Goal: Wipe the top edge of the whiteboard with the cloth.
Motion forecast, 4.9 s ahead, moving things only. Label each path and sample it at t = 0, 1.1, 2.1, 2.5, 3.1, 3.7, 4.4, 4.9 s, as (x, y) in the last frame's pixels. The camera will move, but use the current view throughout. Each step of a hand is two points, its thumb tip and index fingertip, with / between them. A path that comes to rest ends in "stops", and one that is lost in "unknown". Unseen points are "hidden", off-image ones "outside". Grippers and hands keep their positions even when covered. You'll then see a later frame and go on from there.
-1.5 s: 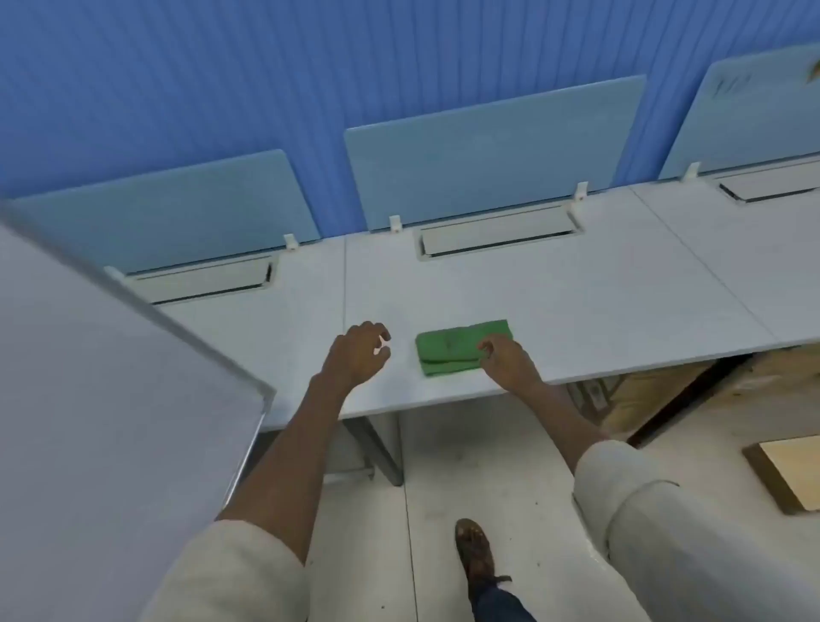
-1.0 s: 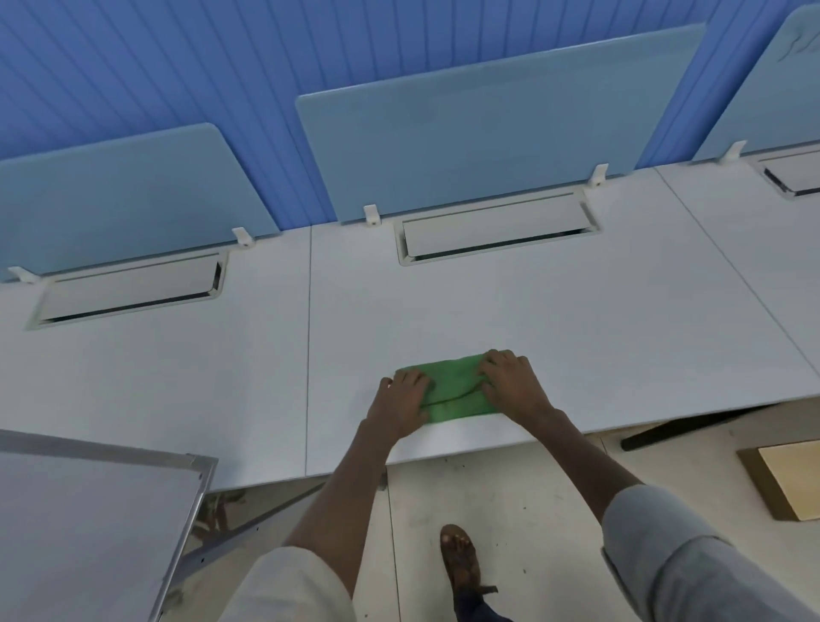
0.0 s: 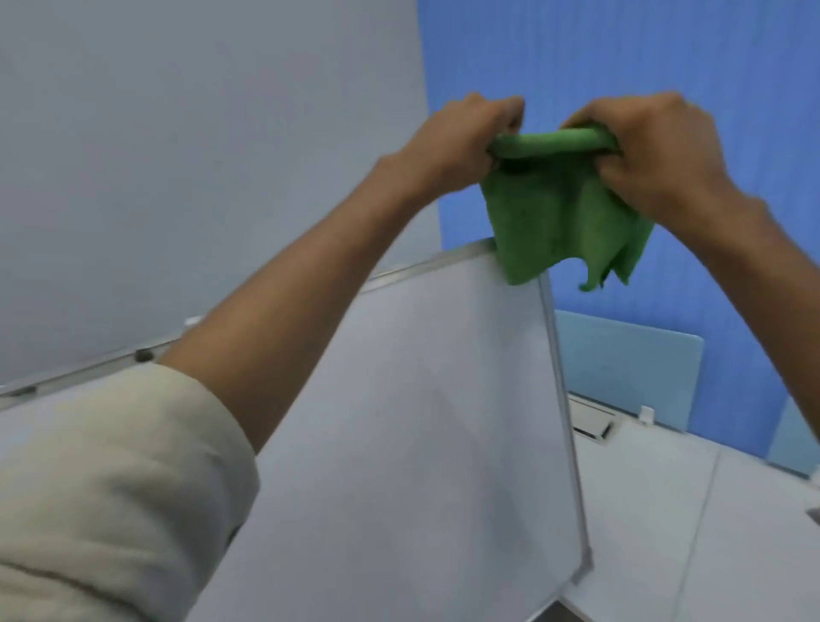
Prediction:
green cloth: (564, 199) (471, 267) (345, 308) (440, 276) (364, 304) (356, 309) (465, 268) (429, 285)
left hand: (481, 145)/(501, 132) (420, 288)/(417, 275) (89, 293)/(95, 307) outside/(13, 337) (53, 307)/(72, 324) (99, 291)/(114, 306) (121, 280)/(135, 297) (111, 291)/(129, 304)
right hand: (605, 154)/(573, 126) (487, 285)/(480, 265) (303, 297)/(317, 280) (405, 256)/(425, 247) (324, 295)/(327, 280) (319, 291)/(329, 280) (431, 249)/(446, 242) (394, 266)/(409, 251)

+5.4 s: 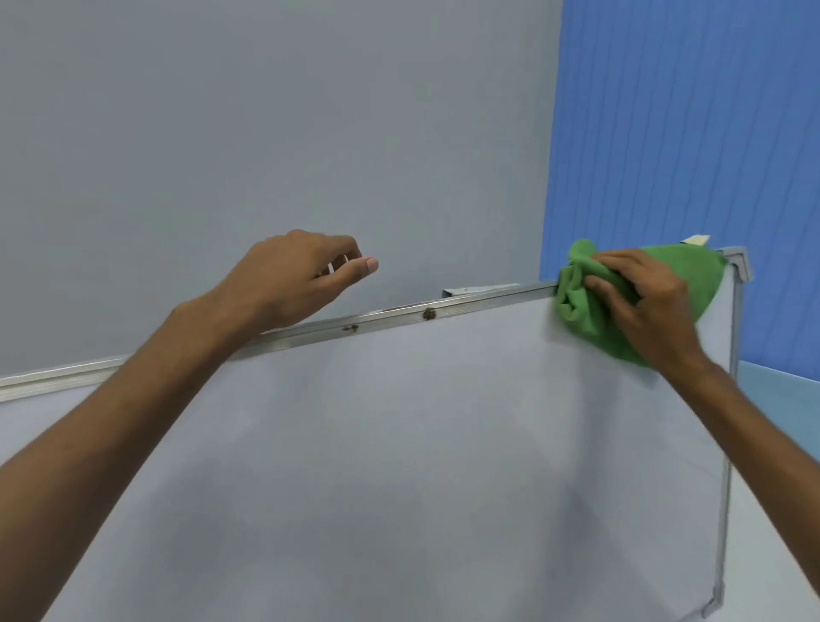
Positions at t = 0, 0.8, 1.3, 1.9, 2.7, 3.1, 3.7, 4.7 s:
green cloth: (638, 298) (454, 331) (453, 330) (336, 356) (343, 358) (188, 390) (52, 415) (262, 372)
left hand: (373, 254)/(357, 272) (264, 279)/(267, 329) (255, 271)/(265, 324) (228, 259)/(245, 317) (135, 274)/(163, 341) (77, 264)/(110, 343) (23, 259)/(71, 338) outside/(32, 308)
right hand: (589, 274)/(595, 263) (388, 319)/(392, 297) (392, 314)/(390, 298) (262, 336)/(265, 318) (276, 337)/(282, 318) (103, 362)/(131, 342) outside (188, 344)/(234, 327)

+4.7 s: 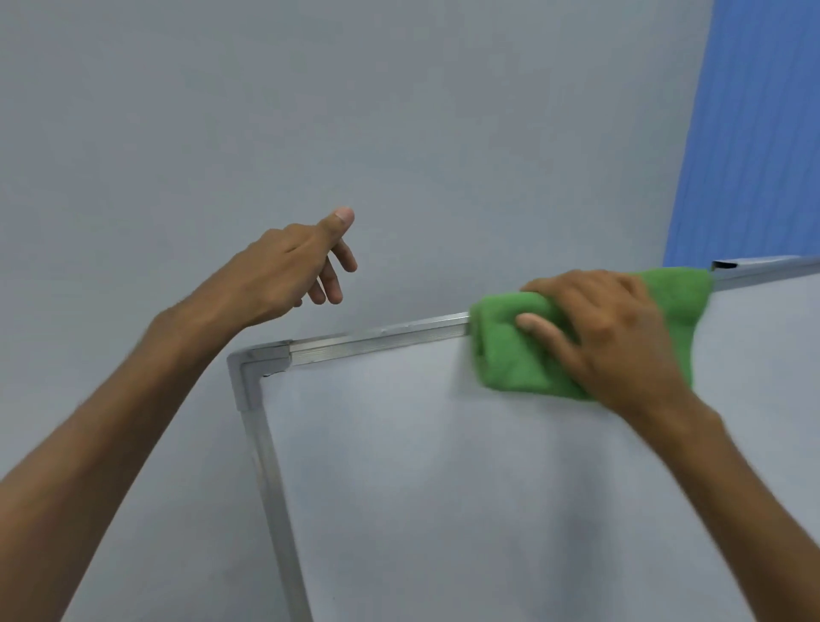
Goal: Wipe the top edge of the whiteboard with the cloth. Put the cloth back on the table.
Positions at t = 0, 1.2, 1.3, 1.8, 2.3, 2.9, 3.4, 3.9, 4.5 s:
green cloth: (588, 335) outside outside outside outside outside outside outside outside
left hand: (345, 207)/(357, 273) (661, 219)/(625, 267) (688, 218)/(643, 260) (817, 203)/(764, 231) outside/(793, 226) outside outside outside outside
right hand: (520, 306)/(529, 293) outside outside outside outside outside outside outside outside

